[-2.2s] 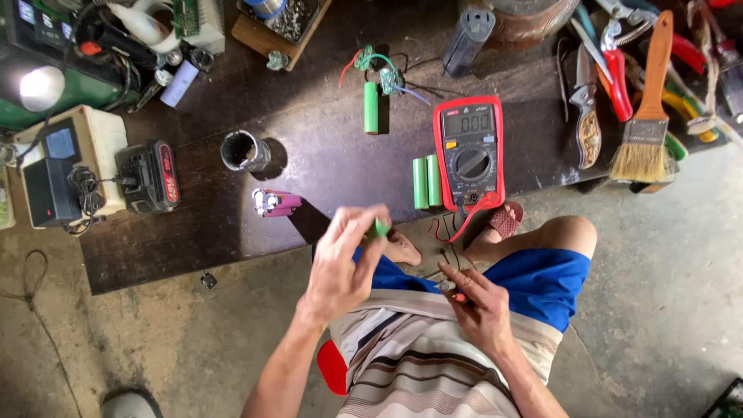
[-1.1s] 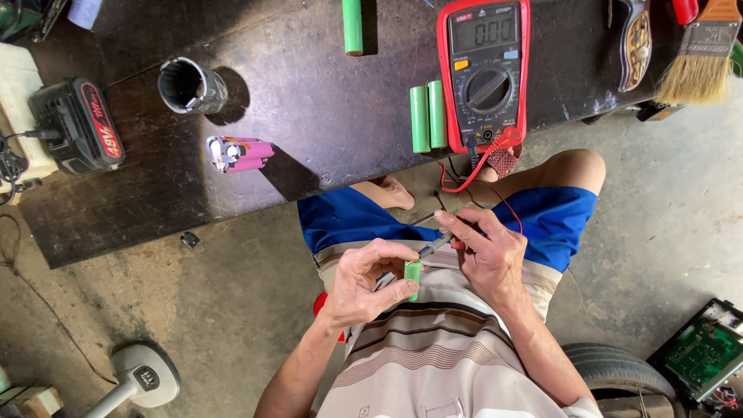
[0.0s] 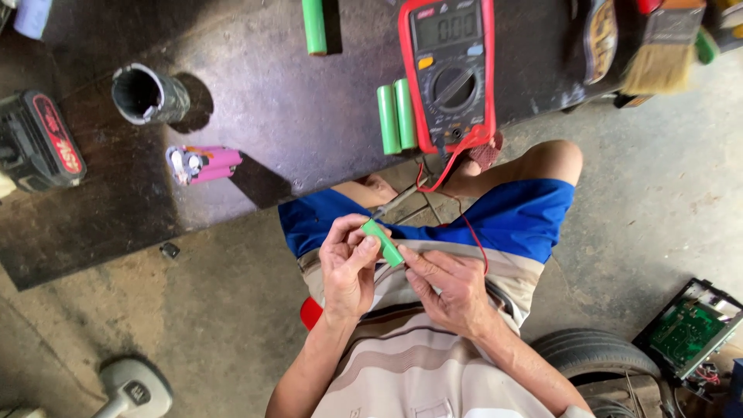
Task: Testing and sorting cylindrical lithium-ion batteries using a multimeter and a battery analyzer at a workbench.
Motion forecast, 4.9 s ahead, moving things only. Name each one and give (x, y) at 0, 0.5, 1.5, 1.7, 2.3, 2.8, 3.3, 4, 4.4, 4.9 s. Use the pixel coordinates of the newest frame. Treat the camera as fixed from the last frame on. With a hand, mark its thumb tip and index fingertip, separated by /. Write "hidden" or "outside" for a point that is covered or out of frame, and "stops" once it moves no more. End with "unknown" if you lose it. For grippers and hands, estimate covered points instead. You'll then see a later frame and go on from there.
green cylindrical battery: (382, 243) (382, 239) (385, 228) (383, 232) (381, 239) stops
pair of red and black multimeter probes: (409, 266) (411, 260) (413, 244) (411, 249) (407, 256) stops
left hand: (373, 237)/(366, 221) (374, 235)/(367, 222) (380, 224)/(370, 210) (377, 228)/(370, 210) (373, 234)/(368, 216) stops
right hand: (412, 271)/(396, 252) (411, 268)/(401, 245) (413, 254)/(404, 231) (411, 256)/(402, 233) (408, 264)/(399, 240) (405, 263)/(395, 240) stops

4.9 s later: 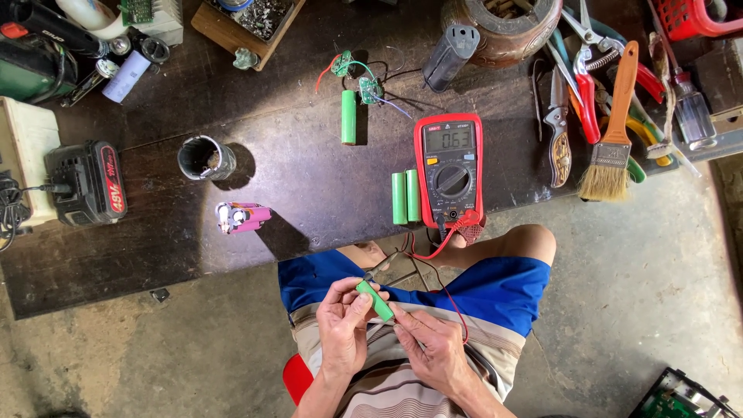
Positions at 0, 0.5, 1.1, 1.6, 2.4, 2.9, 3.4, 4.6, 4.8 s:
green cylindrical battery: (375, 301) (374, 299) (368, 334) (313, 136) (205, 191) outside outside outside outside
green cylindrical battery: (348, 117) (348, 117) (348, 117) (348, 117) (256, 191) (69, 300) outside outside outside
pair of red and black multimeter probes: (398, 320) (398, 319) (419, 336) (541, 221) hidden hidden hidden hidden hidden
left hand: (368, 296)/(363, 282) (368, 295)/(364, 280) (372, 326)/(367, 310) (334, 140)/(319, 117) (221, 192)/(252, 157) outside/(21, 255) outside outside outside
right hand: (397, 327)/(391, 304) (396, 325)/(391, 303) (398, 345)/(406, 301) (516, 210)/(511, 193) (331, 231)/(349, 171) outside outside outside outside

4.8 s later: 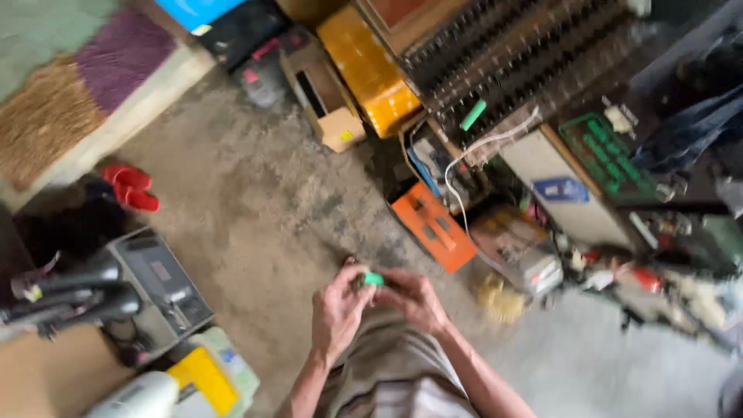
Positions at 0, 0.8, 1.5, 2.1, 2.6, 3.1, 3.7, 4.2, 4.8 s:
green cylindrical battery: (369, 280) (419, 66) (481, 40) (481, 35) (471, 21) (474, 16) (476, 27) (478, 35) (482, 20)
green cylindrical battery: (375, 278) (432, 61) (495, 37) (492, 30) (482, 14) (487, 15) (482, 20) (480, 16) (488, 10)
long black battery holder rack: (470, 41) (470, 41) (470, 41) (470, 41) (473, 29) (479, 22) (478, 25) (479, 24) (483, 13)
left hand: (374, 288)/(372, 275) (435, 69)/(453, 45) (401, 10)/(406, 9) (424, 5)/(430, 7) outside (504, 12)/outside (497, 19)/outside (500, 18)/outside (496, 10)/outside
right hand: (378, 297)/(372, 273) (430, 85)/(436, 76) (498, 28)/(509, 27) (499, 23)/(506, 24) (493, 7)/(499, 9) (465, 38)/(487, 44) (451, 59)/(467, 61) stops

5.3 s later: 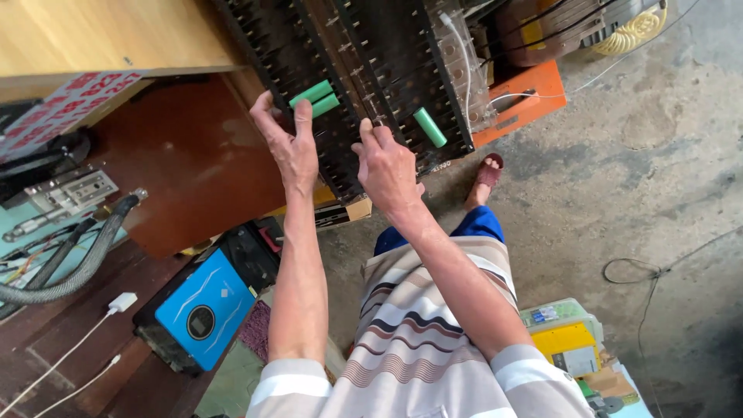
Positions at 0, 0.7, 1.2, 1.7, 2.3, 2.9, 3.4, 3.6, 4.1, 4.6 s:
long black battery holder rack: (300, 79) (351, 62) (401, 69) stops
white charging cable: (470, 104) (470, 104) (470, 104) (470, 104) (497, 113) (525, 84) stops
red alligator clip lead: hidden hidden hidden hidden hidden (497, 130) (501, 118) (505, 119) (500, 138) (487, 182)
left hand: (302, 99)/(272, 92) (322, 98)/(299, 90) (406, 199)/(417, 215) (430, 185)/(423, 182) (432, 171)/(422, 160) (423, 176)/(422, 166) (433, 168)/(436, 161) (435, 165)/(442, 165) (433, 167)/(444, 180) (498, 221)/(493, 210)
right hand: (353, 145)/(362, 119) (386, 183)/(380, 167) (537, 175)/(535, 175) (498, 152)/(495, 145) (474, 132)/(490, 99) (493, 134)/(507, 99) (499, 130)/(499, 118) (504, 129)/(505, 123) (508, 149)/(506, 135) (490, 184)/(484, 170)

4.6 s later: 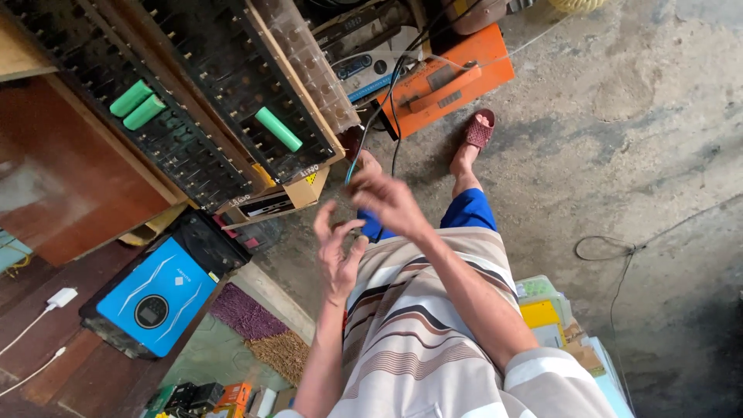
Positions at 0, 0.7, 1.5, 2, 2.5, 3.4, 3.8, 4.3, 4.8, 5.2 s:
long black battery holder rack: (128, 93) (128, 93) (128, 93) (128, 93) (128, 93) (128, 93) (128, 93) (128, 93) (77, 127) (100, 131)
red alligator clip lead: (352, 189) (328, 234) (293, 235) (300, 245) (297, 235) (295, 230) (264, 233) (162, 242) (175, 228) (181, 231)
black alligator clip lead: hidden hidden outside outside outside outside (418, 196) (285, 208) (232, 168) (236, 149)
left hand: (363, 234)/(361, 221) (352, 250)/(351, 235) (297, 238)/(295, 226) (298, 239)/(295, 230) (293, 229)/(291, 221) (303, 216)/(295, 211) (270, 232)/(266, 224) (186, 217)/(178, 213) (196, 212)/(188, 208) (197, 216)/(192, 211)
right hand: (355, 192)/(349, 175) (356, 272)/(344, 219) outside outside outside outside (408, 201)/(387, 176) (264, 232)/(260, 204) (202, 187)/(195, 167) (203, 171)/(215, 157)

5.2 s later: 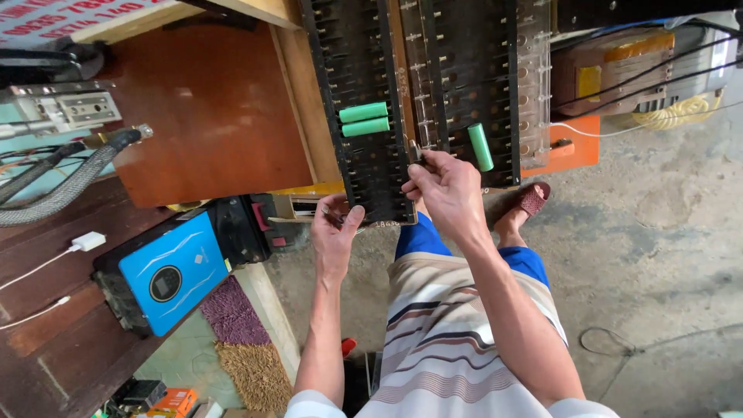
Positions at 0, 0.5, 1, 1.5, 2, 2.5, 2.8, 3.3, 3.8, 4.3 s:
red alligator clip lead: (334, 216) (335, 218) (338, 218) (350, 235) (377, 236) (388, 229) (359, 247) (310, 215) (317, 186) (329, 177)
left hand: (361, 206)/(349, 199) (360, 207)/(348, 199) (368, 206)/(355, 200) (336, 226)/(343, 218) (382, 222)/(398, 224) (391, 214)/(391, 217) (350, 227)/(356, 232) (321, 210)/(303, 196) (327, 197)/(322, 181) (331, 186)/(333, 172)
right hand: (413, 167)/(415, 157) (413, 162)/(412, 159) (406, 178)/(434, 143) (500, 265)/(509, 244) (603, 251)/(603, 243) (609, 243)/(604, 237) (623, 239)/(615, 233) (604, 253)/(601, 248) (545, 269)/(546, 262) (547, 267)/(547, 260)

